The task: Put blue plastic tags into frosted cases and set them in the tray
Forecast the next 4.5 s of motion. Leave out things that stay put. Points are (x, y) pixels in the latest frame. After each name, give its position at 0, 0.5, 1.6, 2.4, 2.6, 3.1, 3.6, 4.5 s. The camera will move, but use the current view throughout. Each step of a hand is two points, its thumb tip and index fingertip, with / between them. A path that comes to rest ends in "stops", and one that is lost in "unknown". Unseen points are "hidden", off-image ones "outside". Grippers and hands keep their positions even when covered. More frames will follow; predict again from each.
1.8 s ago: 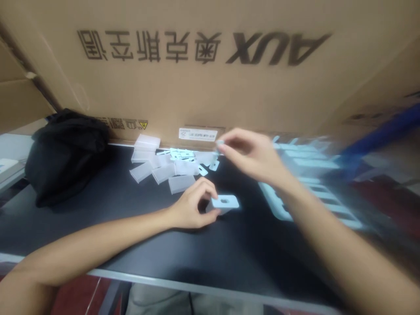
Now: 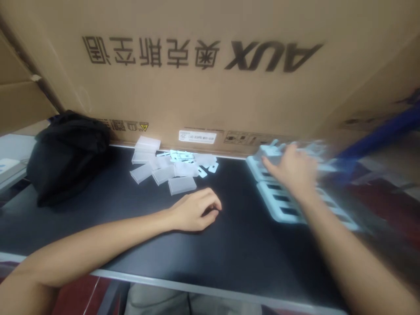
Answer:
frosted plastic case: (206, 160) (206, 160) (206, 160) (206, 160) (210, 158) (211, 151) (246, 170) (254, 184)
blue slotted tag: (213, 167) (213, 167) (213, 167) (213, 167) (213, 167) (221, 176) (225, 183) (228, 190)
left hand: (215, 213)/(218, 212) (215, 215)/(218, 217) (230, 232)/(233, 246) (235, 220)/(235, 219) (217, 167)/(218, 155) (211, 162)/(208, 147) (235, 193)/(235, 165) (227, 197)/(222, 176)
right hand: (262, 157)/(279, 156) (272, 155)/(277, 161) (204, 228)/(196, 213) (217, 203)/(205, 187) (225, 177)/(217, 166) (223, 179)/(224, 179) (247, 171)/(248, 165) (255, 185)/(255, 174)

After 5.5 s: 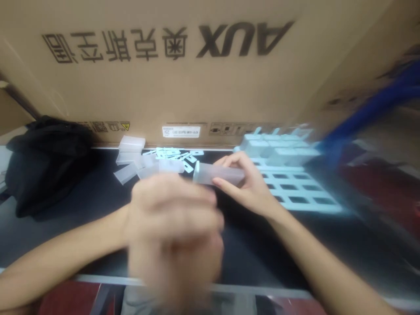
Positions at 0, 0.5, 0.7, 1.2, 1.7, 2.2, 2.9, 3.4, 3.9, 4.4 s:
frosted plastic case: (220, 176) (238, 158) (245, 155) (244, 156) (248, 155) (248, 156) (248, 158) (253, 158) (242, 163) (261, 152)
blue slotted tag: (196, 172) (219, 150) (225, 146) (224, 148) (229, 147) (230, 148) (230, 152) (232, 153) (243, 149) (263, 139)
light blue plastic stick: hidden hidden hidden hidden hidden hidden (213, 152) (216, 149) (236, 141) (265, 131)
right hand: (214, 177)/(226, 170) (230, 160)/(245, 159) (237, 156)/(252, 156) (235, 155)/(248, 155) (241, 156)/(250, 154) (240, 157)/(248, 155) (240, 159)/(246, 155) (244, 158)/(247, 155) (237, 162)/(243, 150) (271, 149)/(268, 142)

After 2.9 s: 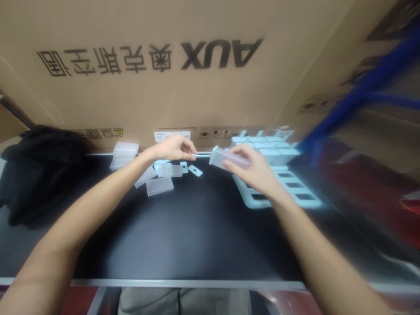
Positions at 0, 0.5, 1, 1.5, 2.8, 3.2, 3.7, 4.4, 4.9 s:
frosted plastic case: (230, 160) (233, 160) (223, 165) (242, 154) (247, 161) (241, 157) (241, 157) hidden hidden
blue slotted tag: (214, 155) (216, 156) (225, 152) (244, 142) (248, 152) (247, 149) (244, 146) hidden hidden
light blue plastic stick: (201, 156) (202, 153) (218, 145) (245, 135) hidden hidden hidden hidden hidden
frosted plastic case: (169, 171) (169, 171) (169, 171) (169, 171) (169, 171) (175, 171) (170, 170) (206, 163) (217, 162)
left hand: (194, 159)/(195, 157) (193, 155)/(195, 152) (219, 157)/(221, 141) (241, 150)/(237, 142) (240, 158)/(243, 153) (188, 169)/(186, 163) (176, 179)/(180, 165) (211, 174)/(215, 156) (195, 178)/(203, 174)
right hand: (224, 161)/(229, 158) (226, 160)/(230, 157) (220, 164)/(226, 153) (252, 151)/(249, 145) (260, 157)/(252, 155) (245, 155)/(242, 152) (209, 175)/(204, 170) (217, 162)/(222, 154) (227, 159)/(231, 150)

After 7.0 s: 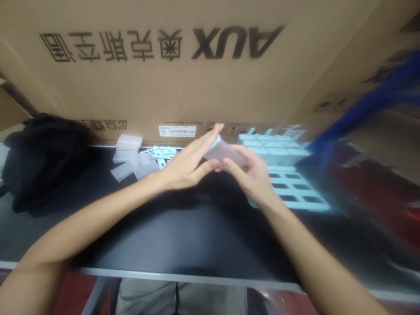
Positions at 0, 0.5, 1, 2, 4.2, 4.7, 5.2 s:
frosted plastic case: (226, 155) (231, 148) (232, 151) (219, 159) hidden (305, 172) (305, 172)
blue slotted tag: (213, 145) (219, 140) (218, 143) (206, 153) hidden (307, 165) (307, 165)
light blue plastic stick: hidden hidden (191, 148) (200, 150) hidden (316, 159) (316, 159)
frosted plastic case: (163, 181) (163, 181) (163, 181) (163, 181) (163, 181) (168, 182) (186, 177)
blue slotted tag: (187, 163) (187, 163) (187, 163) (187, 163) (187, 163) (187, 163) (191, 172)
left hand: (219, 160)/(223, 133) (176, 155)/(181, 155) (182, 153)/(189, 147) (199, 153)/(197, 146) (212, 232)/(212, 230) (163, 193)/(162, 186) (180, 191)/(178, 177)
right hand: (221, 158)/(218, 149) (228, 151)/(227, 146) (229, 154)/(228, 149) (218, 161)/(215, 157) unknown

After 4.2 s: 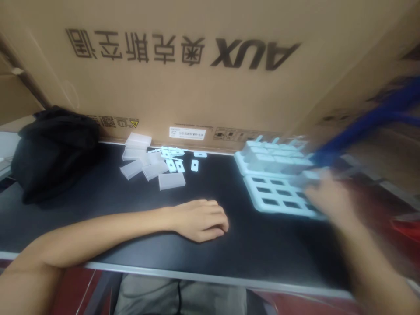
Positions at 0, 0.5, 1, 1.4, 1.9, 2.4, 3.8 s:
frosted plastic case: (172, 181) (178, 182) (196, 178) (227, 165) (217, 181) (220, 184) (237, 158)
blue slotted tag: (195, 164) (195, 164) (198, 173) (201, 181) (215, 192) (215, 193) (218, 160)
left hand: (223, 233)/(222, 232) (173, 192)/(171, 185) (191, 192)/(190, 178) (202, 188)/(208, 169) (208, 201)/(204, 181) (211, 198)/(209, 182) (187, 159)/(187, 157)

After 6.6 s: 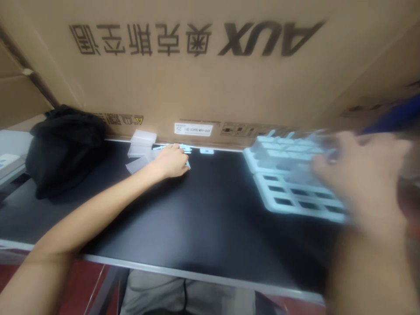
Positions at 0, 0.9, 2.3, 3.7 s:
frosted plastic case: hidden (167, 176) (214, 175) (227, 166)
blue slotted tag: (187, 164) (205, 174) (212, 186) (218, 176)
left hand: (189, 167)/(183, 164) (170, 182)/(174, 170) (208, 192)/(212, 171) (170, 153)/(169, 146)
right hand: (312, 147)/(323, 139) (207, 175)/(209, 177) (220, 179)/(209, 166) (228, 171)/(226, 160)

